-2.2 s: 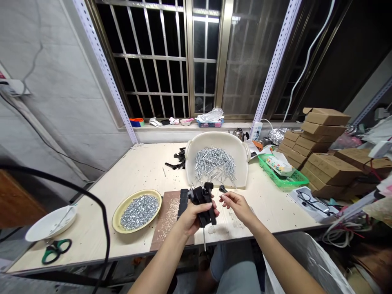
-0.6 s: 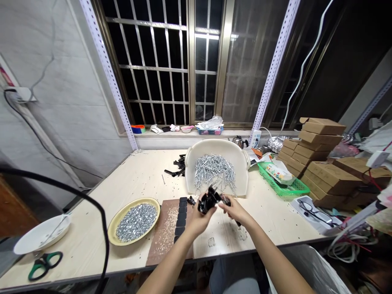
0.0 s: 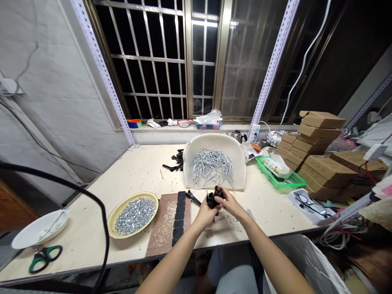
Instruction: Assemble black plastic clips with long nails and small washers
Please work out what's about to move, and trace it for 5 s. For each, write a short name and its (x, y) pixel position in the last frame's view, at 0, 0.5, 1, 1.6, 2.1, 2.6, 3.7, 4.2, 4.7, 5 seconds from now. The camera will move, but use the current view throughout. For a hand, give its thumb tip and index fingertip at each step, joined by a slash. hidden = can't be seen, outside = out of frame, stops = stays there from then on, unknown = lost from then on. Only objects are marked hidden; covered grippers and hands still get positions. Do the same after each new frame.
bunch of black plastic clips with nails: (214, 198) (211, 204) (214, 198) (216, 202) (216, 206) (216, 205) stops
black plastic clip with nail: hidden hidden hidden hidden hidden hidden (211, 196) (204, 198) (200, 197) (197, 196)
black plastic clip with nail: hidden hidden hidden hidden hidden hidden (239, 199) (232, 208) (240, 197) (238, 198)
left hand: (221, 205)/(217, 196) (217, 199)/(215, 198) (221, 202)/(222, 193) (219, 206)/(225, 195) (218, 207)/(221, 192) (216, 207)/(221, 192) (216, 196)/(211, 193) (204, 207)/(206, 208) unknown
right hand: (218, 196)/(216, 188) (219, 196)/(220, 192) (221, 196)/(219, 191) (217, 203)/(219, 206) (222, 215)/(220, 219) (220, 212)/(219, 217) (234, 185)/(236, 193) (228, 198)/(228, 196) (234, 200)/(236, 200) (232, 201)/(235, 200)

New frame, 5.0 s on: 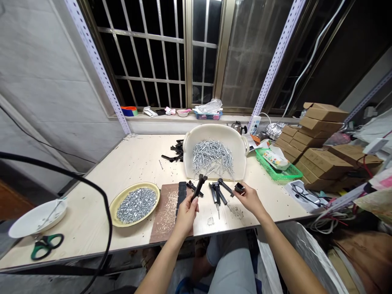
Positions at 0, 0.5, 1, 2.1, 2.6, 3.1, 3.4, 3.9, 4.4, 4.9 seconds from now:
black plastic clip with nail: (199, 186) (202, 186) (206, 188) (209, 210) (209, 216) (209, 217) (214, 209) (215, 206) (198, 223) (195, 213)
black plastic clip with nail: (239, 189) (234, 194) (235, 191) (224, 217) (224, 215) (227, 214) (233, 194) (234, 196) (236, 199) (236, 199)
left hand: (199, 198)/(201, 197) (205, 197)/(205, 198) (210, 199)/(209, 197) (213, 212)/(214, 205) (212, 212)/(214, 207) (215, 213)/(215, 207) (222, 211)/(218, 203) (215, 211)/(213, 213) (201, 221)/(198, 219) (142, 204)/(143, 201)
right hand: (234, 191)/(237, 190) (232, 195)/(235, 194) (232, 193)/(234, 189) (237, 226)/(233, 228) (239, 227)/(231, 225) (232, 227)/(226, 206) (229, 199)/(226, 186) (228, 189)/(228, 183) (198, 230)/(192, 218) (195, 217)/(189, 218)

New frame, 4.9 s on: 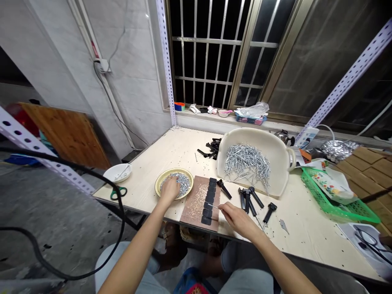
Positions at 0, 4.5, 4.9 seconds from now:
black plastic clip with nail: (224, 209) (222, 232) (222, 227)
left hand: (180, 185)/(181, 182) (208, 228)/(202, 218) (205, 226)/(202, 209)

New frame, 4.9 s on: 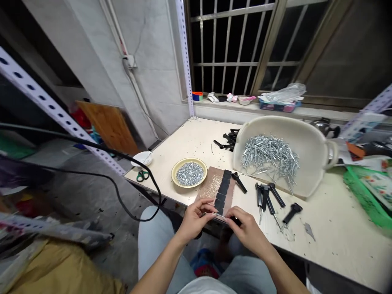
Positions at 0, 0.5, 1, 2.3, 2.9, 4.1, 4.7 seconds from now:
black plastic clip with nail: (233, 220) (236, 199) (234, 192) (229, 205) (235, 186) (233, 201) (253, 227)
left hand: (216, 216)/(214, 199) (195, 206)/(194, 199) (211, 198)/(210, 191) (214, 201)/(215, 198) (210, 196)/(208, 190) (205, 196)/(205, 193) (240, 218)/(239, 220)
right hand: (229, 218)/(227, 221) (230, 195)/(232, 198) (227, 192)/(227, 194) (223, 204)/(222, 206) (231, 188)/(232, 191) (229, 198)/(230, 201) (245, 224)/(248, 227)

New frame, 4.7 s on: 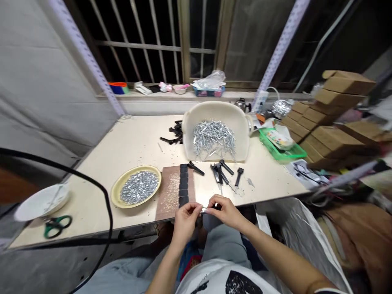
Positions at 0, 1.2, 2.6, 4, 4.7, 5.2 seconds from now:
black plastic clip with nail: hidden (215, 177) (182, 193) (190, 193) (192, 193) (193, 180)
left hand: (202, 207)/(202, 209) (139, 190)/(140, 192) (157, 194)/(151, 188) (170, 195)/(171, 191) (174, 196)/(175, 192) (173, 194)/(168, 185)
right hand: (207, 210)/(210, 211) (221, 184)/(221, 190) (169, 194)/(173, 196) (181, 194)/(181, 195) (184, 195)/(184, 196) (191, 182)/(192, 185)

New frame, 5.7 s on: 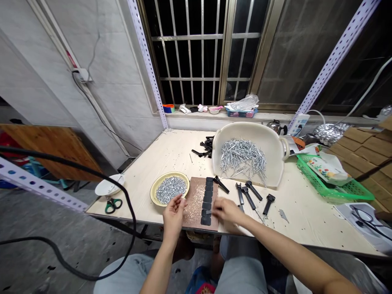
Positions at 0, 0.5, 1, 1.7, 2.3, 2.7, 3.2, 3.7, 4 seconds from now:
black plastic clip with nail: (217, 212) (218, 206) (239, 220) hidden hidden hidden hidden hidden hidden
black plastic clip with nail: (249, 198) (249, 198) (249, 198) (249, 195) (205, 199) (204, 201) (213, 202) (223, 207) (224, 209)
left hand: (188, 199)/(185, 193) (181, 201)/(179, 196) (172, 191)/(171, 190) (173, 187)/(171, 188) (189, 194)/(184, 191) (188, 195)/(184, 194) (197, 199)/(194, 194) (206, 206)/(206, 204) (208, 209)/(209, 208)
right hand: (213, 204)/(215, 206) (212, 200)/(213, 203) (235, 229)/(237, 231) (255, 209)/(254, 212) (201, 197)/(202, 201) (202, 200)/(203, 204) (209, 201)/(210, 205) (217, 207)/(218, 210) (219, 209)/(219, 210)

